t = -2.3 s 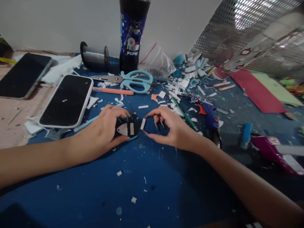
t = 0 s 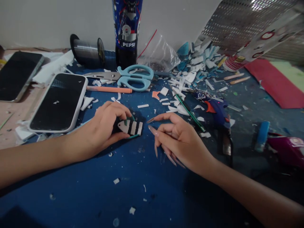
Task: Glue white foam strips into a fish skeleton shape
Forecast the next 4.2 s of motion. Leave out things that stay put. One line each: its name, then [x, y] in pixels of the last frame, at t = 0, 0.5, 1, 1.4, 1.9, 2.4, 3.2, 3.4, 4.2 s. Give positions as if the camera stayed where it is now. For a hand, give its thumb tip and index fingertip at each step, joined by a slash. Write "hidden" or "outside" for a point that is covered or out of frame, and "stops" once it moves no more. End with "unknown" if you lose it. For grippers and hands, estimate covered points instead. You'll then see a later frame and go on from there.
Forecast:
left hand: [127, 133]/[124, 123] [129, 133]/[125, 122] [127, 140]/[126, 123] [124, 137]/[124, 125] stops
right hand: [149, 128]/[152, 122] [150, 127]/[152, 123] [154, 126]/[157, 122] [151, 135]/[153, 116] [146, 138]/[147, 114] [148, 137]/[151, 116] stops

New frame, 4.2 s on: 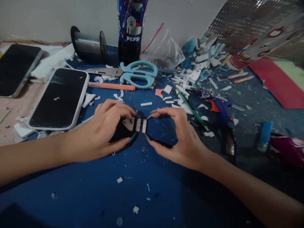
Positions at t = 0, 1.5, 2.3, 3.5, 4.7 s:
white foam strip: hidden hidden [186, 132] [184, 128] [142, 152]
left hand: [128, 134]/[129, 124] [128, 134]/[128, 124] [127, 134]/[130, 123] [126, 131]/[130, 122] [138, 154]/[145, 140]
right hand: [152, 137]/[156, 115] [151, 138]/[155, 115] [195, 131]/[185, 114] [189, 128]/[184, 125] [146, 156]/[153, 125]

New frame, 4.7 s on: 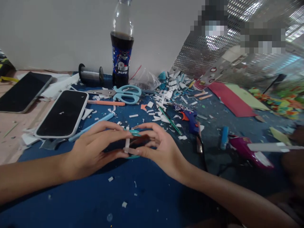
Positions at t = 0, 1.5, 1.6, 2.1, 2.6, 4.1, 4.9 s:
white foam strip: [127, 145] [114, 121] [114, 121] [115, 122] [118, 129] [116, 128] [116, 128]
blue hot glue gun: [191, 120] hidden [191, 108] [197, 103] [167, 121] [165, 123] [166, 125]
wooden craft stick: [199, 144] hidden [191, 138] [181, 125] stops
left hand: [125, 148]/[129, 137] [113, 124]/[117, 112] [113, 124]/[117, 112] [115, 125]/[117, 114] [121, 135]/[115, 111] stops

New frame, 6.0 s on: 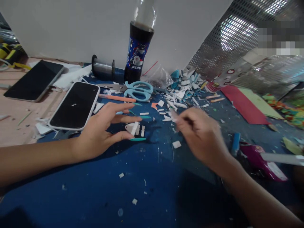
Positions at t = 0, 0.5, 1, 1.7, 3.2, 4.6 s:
white foam strip: [134, 129] [134, 131] [144, 143] [145, 150] [148, 146] [147, 141]
blue hot glue gun: [205, 116] [202, 122] stops
left hand: [134, 133]/[137, 106] [134, 141]/[137, 104] [134, 164]/[134, 126] [126, 187]/[125, 173] [126, 174]/[127, 172] [134, 139]/[137, 124]
right hand: [174, 115]/[178, 126] [132, 119]/[138, 130] [143, 133]/[153, 145] [150, 141]/[155, 153] [153, 154]/[152, 142] [153, 150]/[151, 137]

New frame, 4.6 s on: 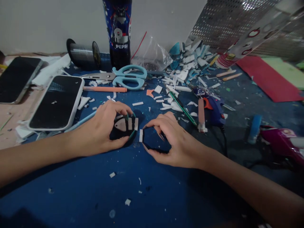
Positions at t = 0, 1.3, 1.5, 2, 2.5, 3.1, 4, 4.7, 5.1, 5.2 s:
white foam fish head with attached rib: [123, 125] [122, 132] stops
white foam strip: [136, 124] [136, 133] stops
left hand: [126, 134]/[127, 117] [123, 142]/[124, 126] [123, 144]/[125, 127] [122, 144]/[126, 127] [123, 143]/[128, 127] stops
right hand: [148, 144]/[145, 130] [158, 136]/[153, 136] [159, 137]/[153, 139] [159, 139]/[155, 142] [158, 137]/[157, 142] [158, 137]/[156, 136] [148, 142]/[149, 127] [148, 142]/[147, 130] [147, 140]/[143, 135] [147, 141]/[143, 136]

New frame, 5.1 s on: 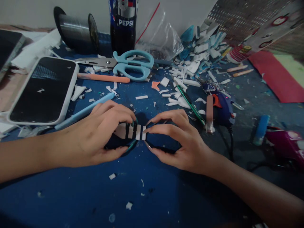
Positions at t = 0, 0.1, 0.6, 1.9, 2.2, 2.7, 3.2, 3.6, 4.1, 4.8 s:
right hand: [151, 140]/[148, 134] [152, 140]/[148, 135] [151, 141]/[148, 134] [155, 125]/[154, 113] [154, 143]/[155, 122] [151, 144]/[152, 125] [152, 144]/[151, 126] [151, 159]/[163, 122] [138, 181]/[154, 130] [137, 179]/[150, 131]

